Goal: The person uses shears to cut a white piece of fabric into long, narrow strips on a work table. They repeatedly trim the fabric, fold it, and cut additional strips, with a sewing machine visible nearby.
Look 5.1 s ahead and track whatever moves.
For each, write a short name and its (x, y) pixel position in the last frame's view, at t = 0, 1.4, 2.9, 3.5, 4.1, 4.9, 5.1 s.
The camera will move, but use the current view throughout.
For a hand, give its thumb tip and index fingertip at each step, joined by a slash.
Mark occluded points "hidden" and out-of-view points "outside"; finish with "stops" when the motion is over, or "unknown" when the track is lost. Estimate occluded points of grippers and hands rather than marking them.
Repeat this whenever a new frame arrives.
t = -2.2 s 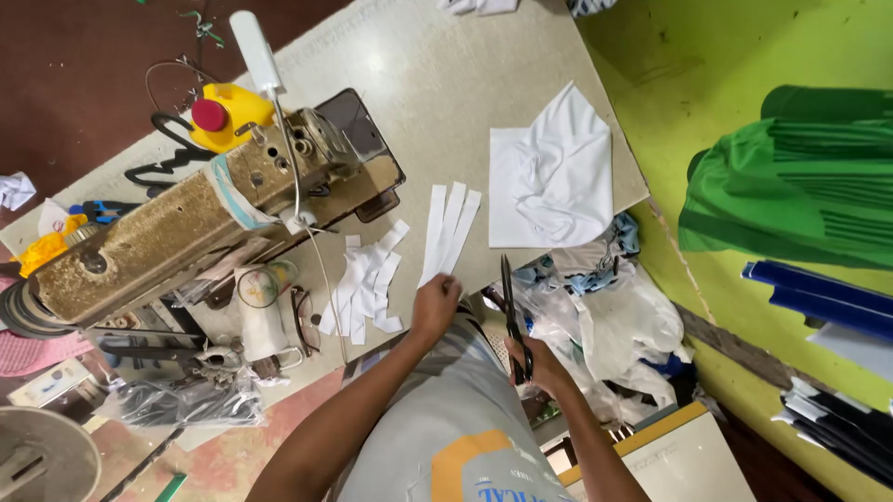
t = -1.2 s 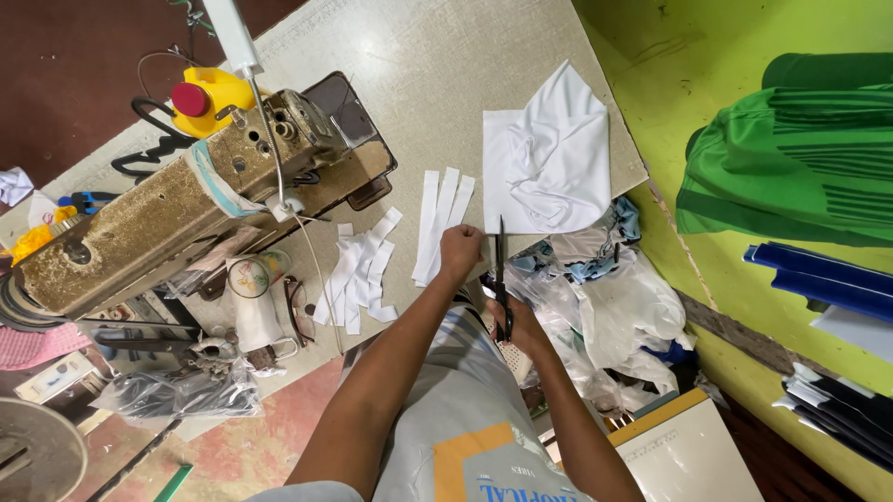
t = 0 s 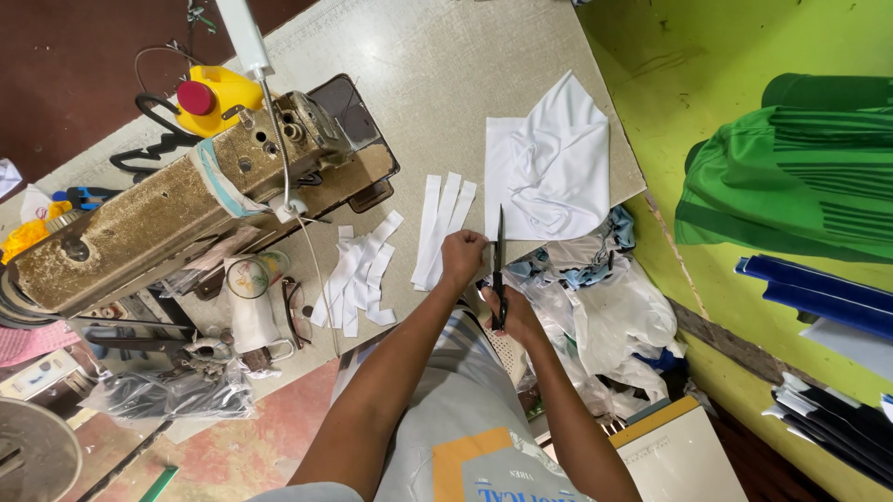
black shears: (498, 271) (496, 243) (496, 191) (491, 198) (491, 184) (523, 280) (519, 292)
white fabric strip: hidden hidden hidden hidden (492, 180) (460, 236) (462, 231)
left hand: (486, 240)/(486, 244) (482, 240)/(484, 244) (482, 241)/(486, 244) (479, 239)/(484, 244) (479, 238)/(482, 242) (442, 284)/(422, 256) (452, 275)/(435, 237)
right hand: (480, 285)/(489, 306) (478, 251)/(488, 279) (476, 198)/(490, 234) (473, 206)/(488, 242) (470, 190)/(487, 225) (508, 297)/(513, 325) (503, 308)/(507, 336)

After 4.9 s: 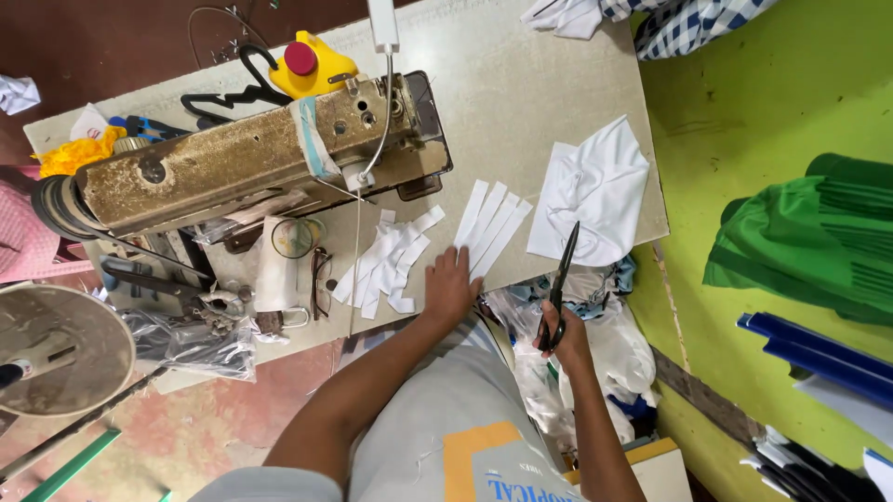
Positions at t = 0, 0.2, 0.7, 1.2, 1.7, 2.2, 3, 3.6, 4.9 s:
black shears: (558, 287) (552, 298) (531, 317) (530, 316) (548, 311) (585, 228) (594, 165) (508, 227) (538, 295)
white fabric piece: (592, 195) (592, 195) (592, 195) (592, 195) (592, 195) (594, 195) (511, 177) (538, 180) (548, 179)
left hand: (479, 279)/(464, 249) (488, 272)/(479, 234) (508, 328)/(520, 294) (479, 271)/(491, 244) (371, 296)/(388, 279) (528, 240)/(539, 223) (469, 237)/(469, 200) (463, 238)/(461, 202) (466, 263)/(474, 234)
right hand: (542, 300)/(540, 329) (535, 310)/(531, 339) (516, 327)/(514, 357) (509, 328)/(509, 354) (526, 325)/(526, 345) (555, 251)/(574, 261) (559, 188)/(575, 196) (498, 261)/(518, 261) (520, 318)/(526, 329)

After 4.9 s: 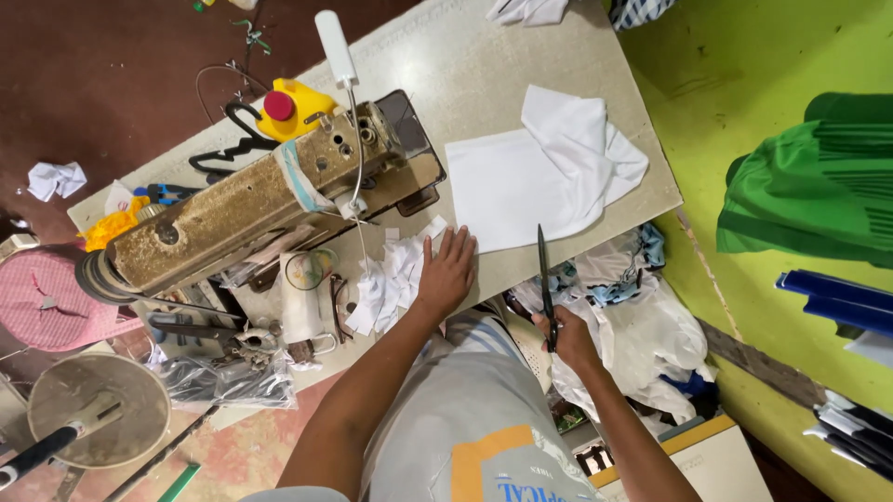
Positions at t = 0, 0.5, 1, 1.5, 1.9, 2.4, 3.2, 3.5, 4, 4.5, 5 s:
black shears: (547, 290) (574, 239) (506, 313) (495, 296) (490, 288) (486, 287) (479, 268) (478, 266) (470, 246) (470, 231) (468, 229)
left hand: (471, 268)/(475, 240) (479, 271)/(486, 244) (462, 261)/(467, 265) (473, 251)/(474, 254) stops
right hand: (531, 316)/(541, 326) (550, 257)/(560, 273) (505, 332)/(506, 352) (483, 312)/(492, 331) (474, 307)/(487, 320) (471, 306)/(485, 322) (464, 287)/(480, 307) (467, 284)/(479, 306) (456, 261)/(471, 285) (456, 246)/(469, 268) (453, 242)/(469, 266)

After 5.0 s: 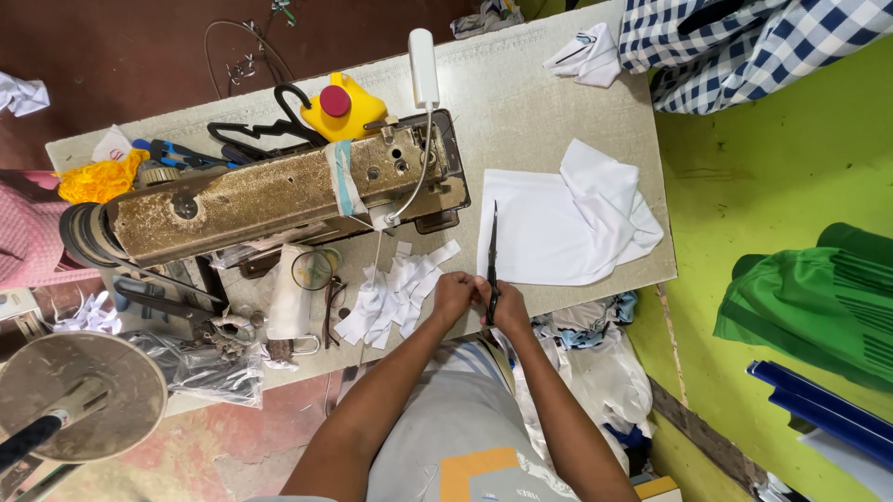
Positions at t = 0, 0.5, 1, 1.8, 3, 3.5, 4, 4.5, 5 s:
black shears: (491, 265) (493, 245) (494, 234) (510, 308) (510, 333) (510, 327) (507, 325) (506, 308) (510, 288)
left hand: (477, 281)/(480, 286) (479, 282)/(484, 284) (478, 280)/(481, 284) (445, 292)/(442, 290) (498, 276)/(495, 284) stops
right hand: (474, 275)/(483, 301) (478, 256)/(485, 282) (476, 244)/(485, 272) (504, 325)/(505, 348) (498, 349)/(500, 372) (492, 342)/(498, 361) (492, 341)/(496, 359) (492, 321)/(498, 342) (492, 302)/(498, 326)

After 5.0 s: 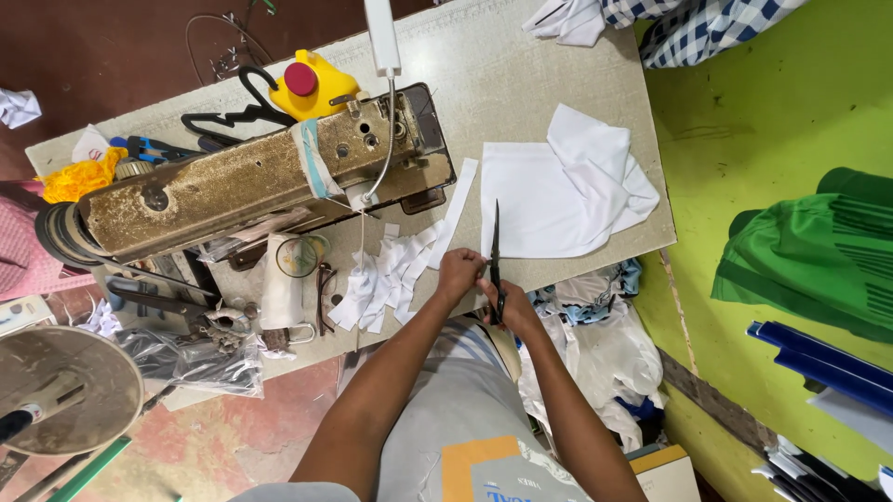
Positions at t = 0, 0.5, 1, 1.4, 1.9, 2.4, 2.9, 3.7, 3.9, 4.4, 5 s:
black shears: (495, 264) (493, 257) (492, 247) (493, 228) (491, 215) (491, 213) (490, 201) (523, 322) (520, 322) (515, 304) (511, 299)
long white fabric strip: hidden hidden hidden hidden hidden hidden (485, 192) (462, 216) stops
left hand: (484, 259)/(483, 262) (481, 260)/(482, 263) (480, 259)/(482, 263) (480, 258)/(482, 263) (482, 259)/(484, 261) (481, 257)/(484, 262) (479, 257)/(482, 261) (441, 287)/(435, 276) (476, 265)/(474, 270) (496, 256)/(495, 261) (495, 256)/(496, 261)
right hand: (477, 278)/(486, 303) (477, 269)/(488, 295) (477, 261)/(487, 286) (474, 241)/(485, 269) (474, 227)/(485, 254) (475, 223)/(485, 257) (475, 207)/(484, 242) (518, 340)/(523, 365) (517, 340)/(518, 362) (499, 319)/(506, 340) (495, 315)/(503, 336)

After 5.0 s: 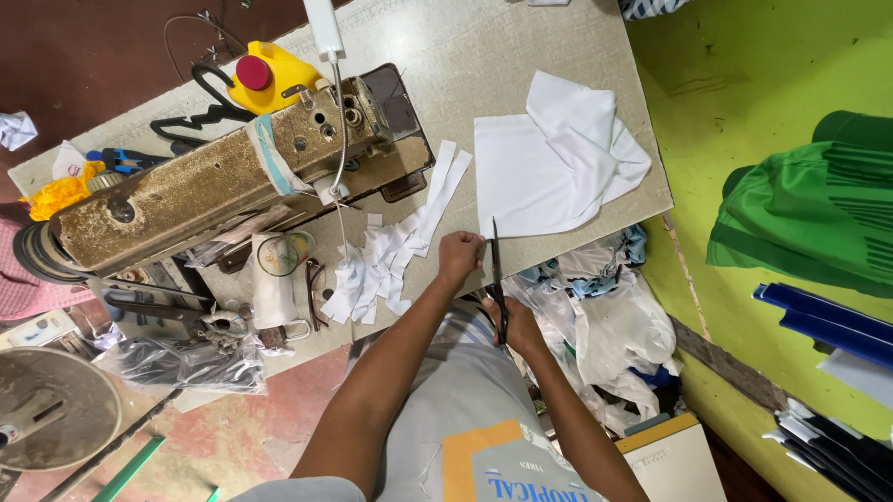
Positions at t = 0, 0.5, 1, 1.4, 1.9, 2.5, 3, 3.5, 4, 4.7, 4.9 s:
black shears: (497, 282) (496, 262) (493, 256) (491, 241) (490, 237) (489, 218) (488, 199) (487, 187) (482, 181) (483, 171) (484, 172)
right hand: (481, 299)/(491, 319) (475, 280)/(489, 299) (476, 274)/(487, 296) (477, 256)/(487, 282) (474, 252)/(486, 278) (473, 232)/(486, 258) (473, 211)/(485, 239) (471, 201)/(486, 231) (468, 190)/(480, 223) (467, 180)/(479, 217) (469, 180)/(479, 214)

